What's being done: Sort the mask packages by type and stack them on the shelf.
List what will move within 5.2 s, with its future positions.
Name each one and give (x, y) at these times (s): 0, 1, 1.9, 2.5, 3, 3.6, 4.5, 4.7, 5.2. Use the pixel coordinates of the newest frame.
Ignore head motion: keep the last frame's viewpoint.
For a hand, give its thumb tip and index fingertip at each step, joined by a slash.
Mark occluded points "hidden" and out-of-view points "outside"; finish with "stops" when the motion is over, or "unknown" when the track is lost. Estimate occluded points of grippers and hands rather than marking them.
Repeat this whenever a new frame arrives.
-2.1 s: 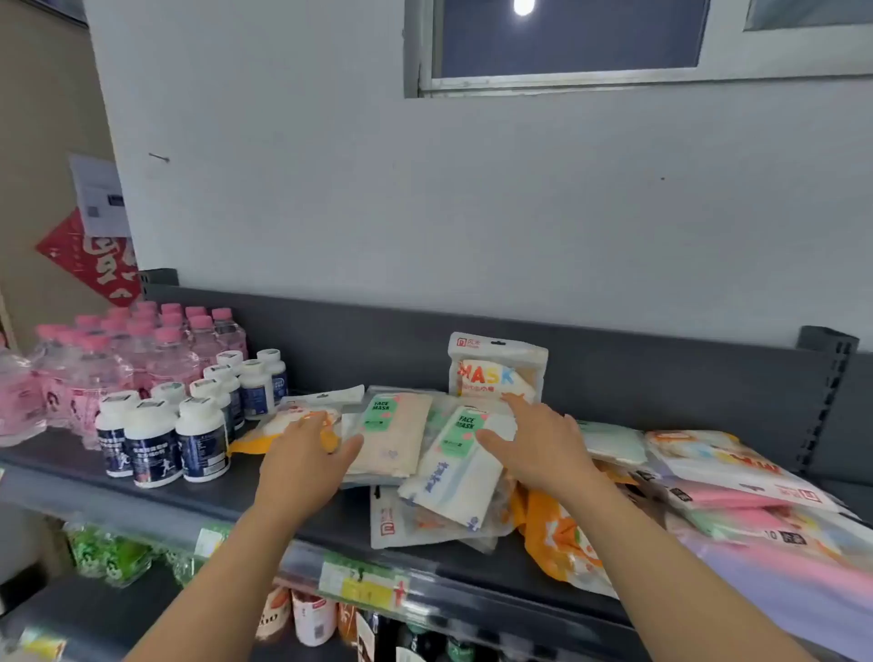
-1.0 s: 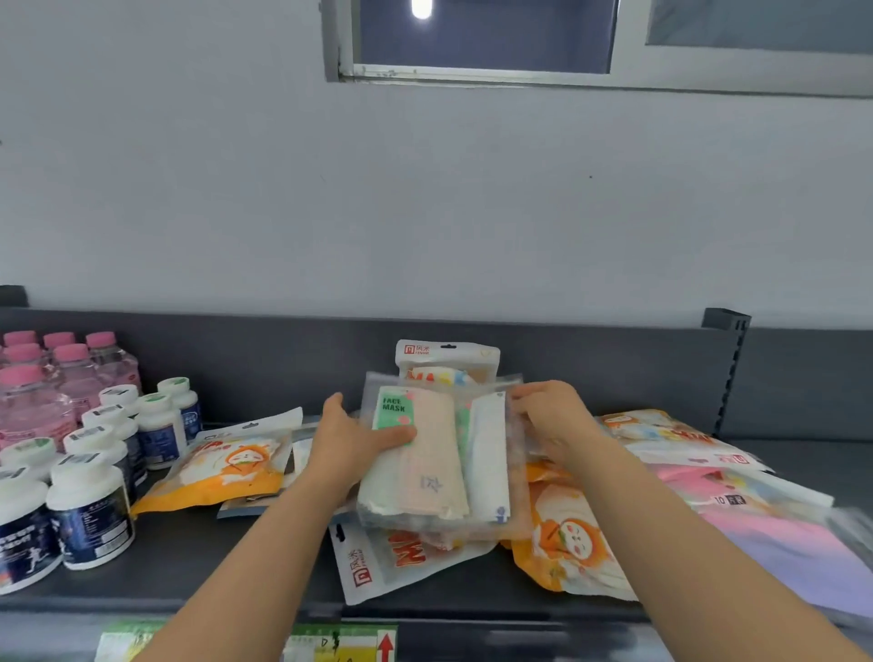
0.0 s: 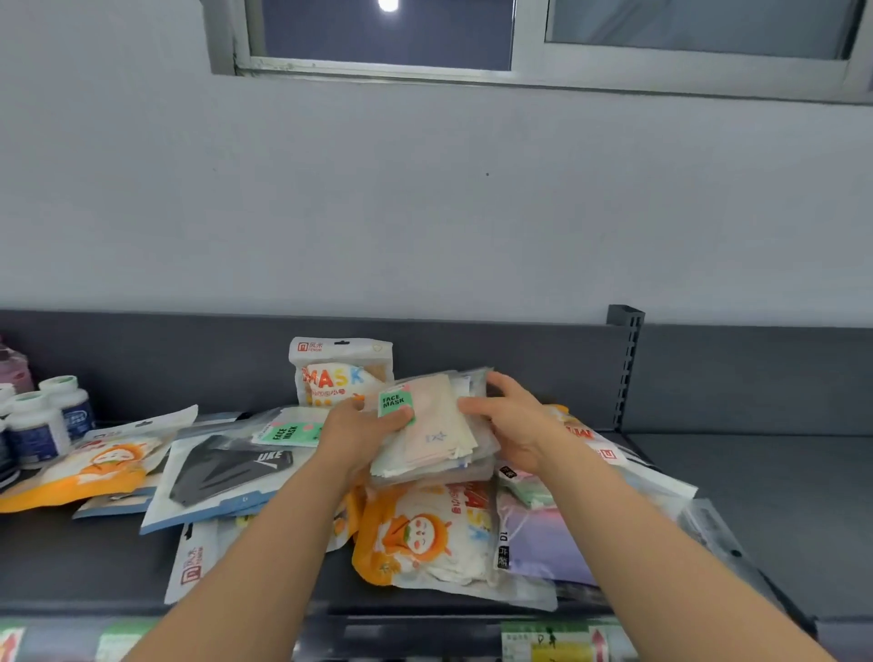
clear face mask packs with green labels: (431, 427) (547, 532) (667, 488) outside outside outside stops
left hand: (411, 407)/(366, 396) (552, 519)/(480, 488) (704, 475)/(621, 445) outside outside outside (552, 473)/(500, 453) (410, 471)/(366, 453) (236, 453)/(204, 434)
right hand: (457, 409)/(474, 382) (657, 504)/(654, 497) (781, 488)/(762, 441) outside outside outside (628, 440)/(598, 408) (520, 427)/(504, 399) (363, 410)/(360, 390)

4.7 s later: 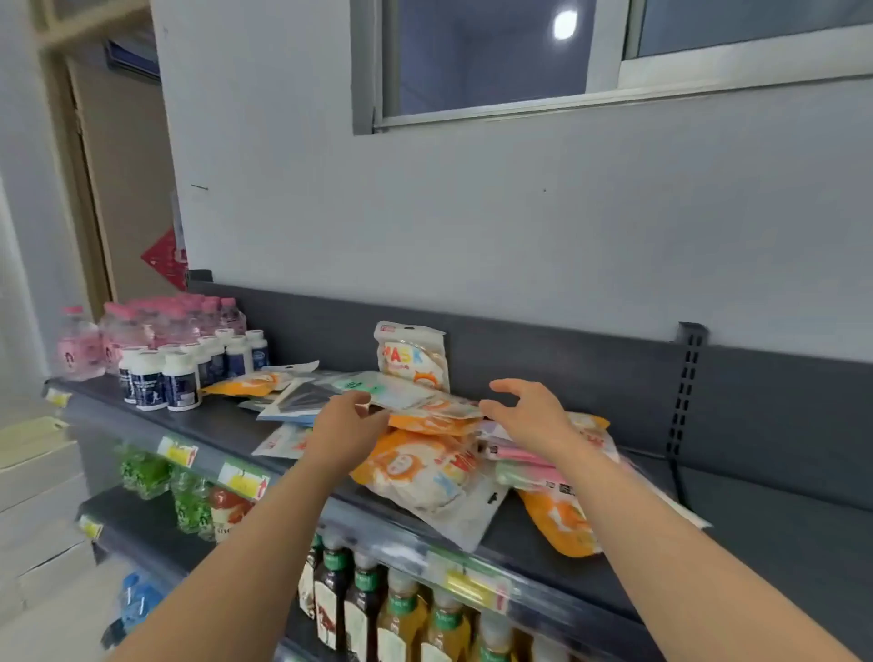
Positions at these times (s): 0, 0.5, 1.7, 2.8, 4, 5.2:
bunch of orange cartoon mask packs: (256, 382) (256, 382) (322, 371) (360, 354) (483, 398) (548, 448)
left hand: (386, 408)/(369, 392) (307, 380)/(298, 367) (326, 383)/(333, 364) (366, 342)/(332, 347) (479, 383)/(454, 385) (545, 441)/(506, 419)
right hand: (482, 399)/(489, 379) (389, 370)/(398, 359) (404, 345)/(412, 331) (459, 353)/(475, 342) (588, 406)/(613, 427) (632, 501)/(628, 496)

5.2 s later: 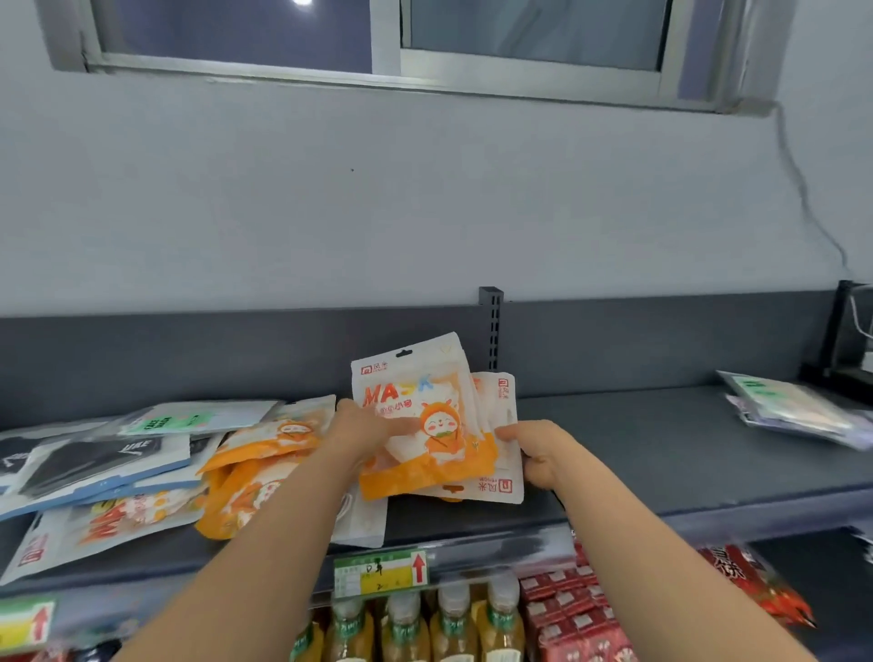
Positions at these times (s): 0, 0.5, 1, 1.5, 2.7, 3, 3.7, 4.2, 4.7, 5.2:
bunch of orange cartoon mask packs: (426, 420) (458, 409) (596, 395) (645, 403) (671, 405) (681, 402) (678, 414) stops
pink and purple mask packs: (399, 431) (399, 431) (399, 431) (399, 431) (399, 431) (399, 431) (399, 431) (399, 431) (399, 441) (426, 438)
left hand: (424, 416)/(374, 407) (453, 414)/(412, 407) (603, 394)/(545, 389) (653, 394)/(600, 391) (688, 397)/(633, 386) (694, 390)/(635, 382) (656, 378)/(599, 369) (504, 393)/(463, 390) (368, 432)/(325, 423) (382, 433)/(376, 447)
right hand: (495, 440)/(491, 437) (546, 406)/(543, 403) (689, 388)/(675, 386) (723, 381)/(732, 364) (740, 376)/(725, 389) (753, 376)/(734, 387) (686, 366)/(673, 348) (554, 381)/(538, 364) (447, 457)/(438, 404) (435, 419)/(457, 426)

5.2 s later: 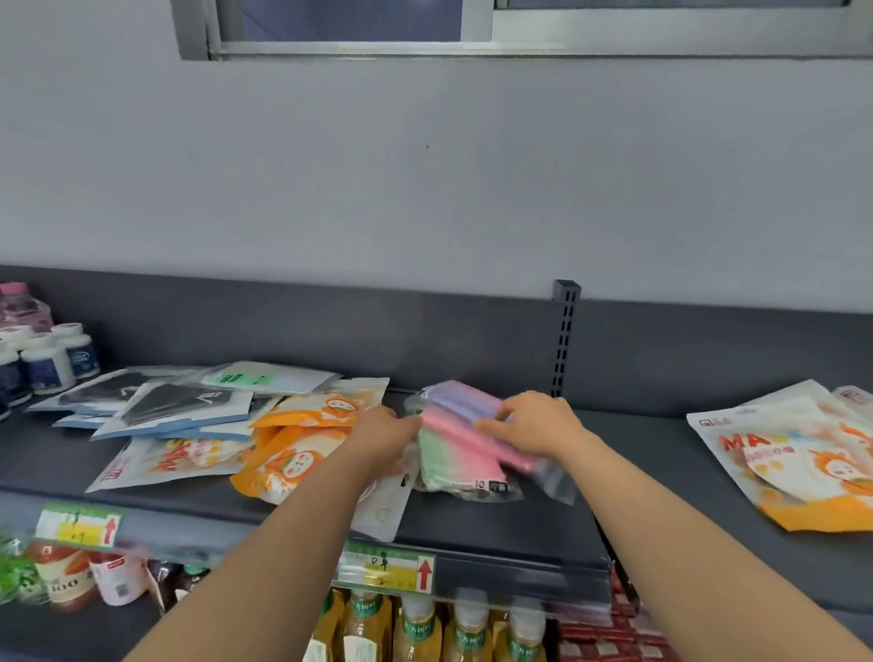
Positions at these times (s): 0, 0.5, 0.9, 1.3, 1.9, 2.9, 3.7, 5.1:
pink and purple mask packs: (471, 434) (468, 434) (480, 412) (607, 381) outside outside hidden hidden
black mask packs with blue edges: (170, 407) (170, 407) (170, 407) (170, 407) (170, 407) (170, 407) (170, 407) (124, 389)
left hand: (418, 422)/(410, 435) (443, 419)/(411, 415) (472, 413)/(413, 370) (588, 373)/(541, 319) outside outside (346, 435)/(314, 416) (74, 396)/(44, 389)
right hand: (477, 417)/(504, 428) (493, 425)/(537, 433) (500, 408)/(517, 428) (635, 374)/(650, 389) outside outside (411, 409)/(409, 381) (173, 364)/(189, 357)

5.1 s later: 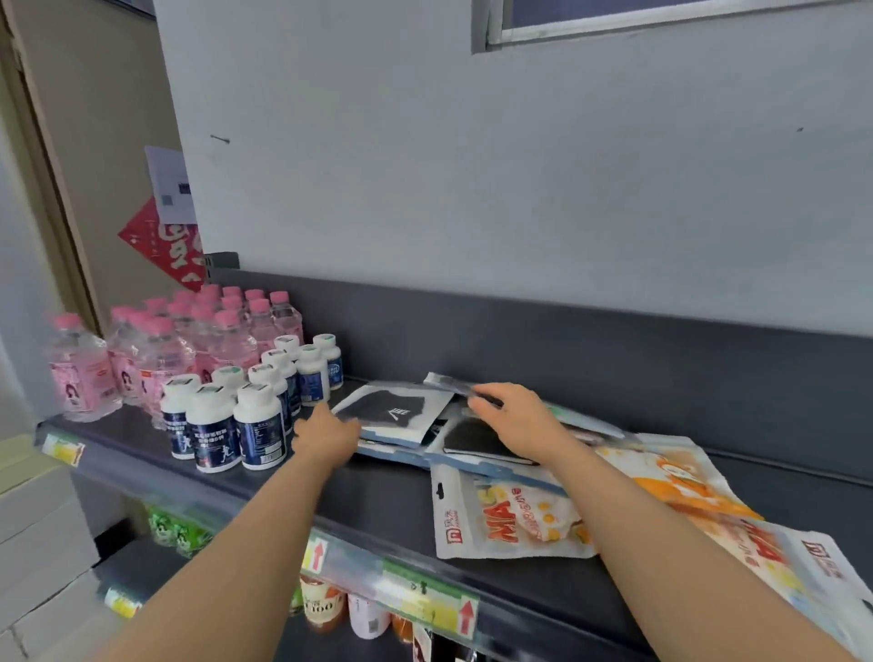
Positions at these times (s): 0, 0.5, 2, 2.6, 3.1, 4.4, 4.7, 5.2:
black mask packs with blue edges: (396, 414) (425, 414) (385, 372) (396, 386) (412, 428) (409, 323) (383, 337) (681, 448)
left hand: (359, 419)/(325, 406) (375, 404)/(355, 414) (316, 371)/(294, 352) (333, 394)/(313, 383) (383, 421)/(333, 401) (318, 287)/(290, 272) (277, 307)/(249, 290) (653, 440)/(596, 419)
right hand: (470, 398)/(470, 388) (482, 394)/(477, 392) (482, 483)/(493, 439) (488, 412)/(491, 441) (449, 454)/(423, 441) (472, 357)/(498, 328) (460, 369)/(481, 336) outside/(862, 467)

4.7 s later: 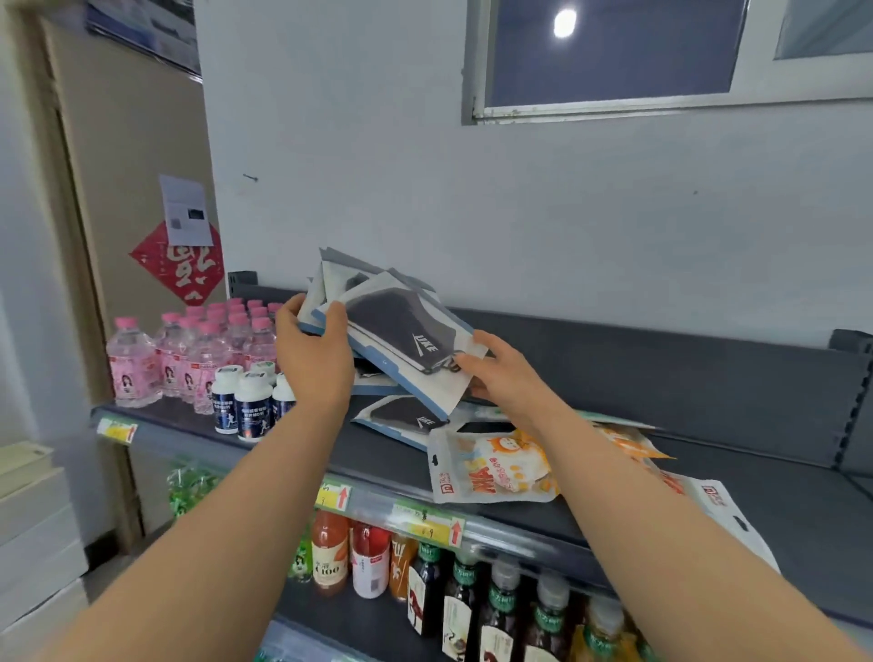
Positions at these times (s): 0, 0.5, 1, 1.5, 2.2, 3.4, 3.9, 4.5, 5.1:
black mask packs with blue edges: (396, 334) (604, 409) outside outside outside stops
white and orange MASK pouch: (494, 467) (494, 467) (494, 467) (494, 467) (494, 467) (493, 471) (496, 473) (503, 492) (489, 491)
orange cartoon mask pouch: (628, 441) (628, 441) (628, 441) (628, 441) (628, 441) (628, 441) (580, 442) (529, 458) (519, 455)
orange cartoon mask pouch: (703, 508) (703, 508) (703, 508) (703, 508) (703, 508) (703, 508) (703, 508) (703, 508) (650, 487)
left hand: (334, 305)/(310, 295) (580, 387)/(547, 379) outside/(832, 456) outside outside (464, 443)/(432, 439) (453, 454)/(448, 447) (510, 455)/(462, 442) (485, 458)/(450, 446)
right hand: (455, 354)/(469, 334) (717, 443)/(719, 414) outside outside outside (525, 424)/(517, 412) (600, 459)/(591, 430) (584, 468)/(555, 445) (635, 457)/(684, 481)

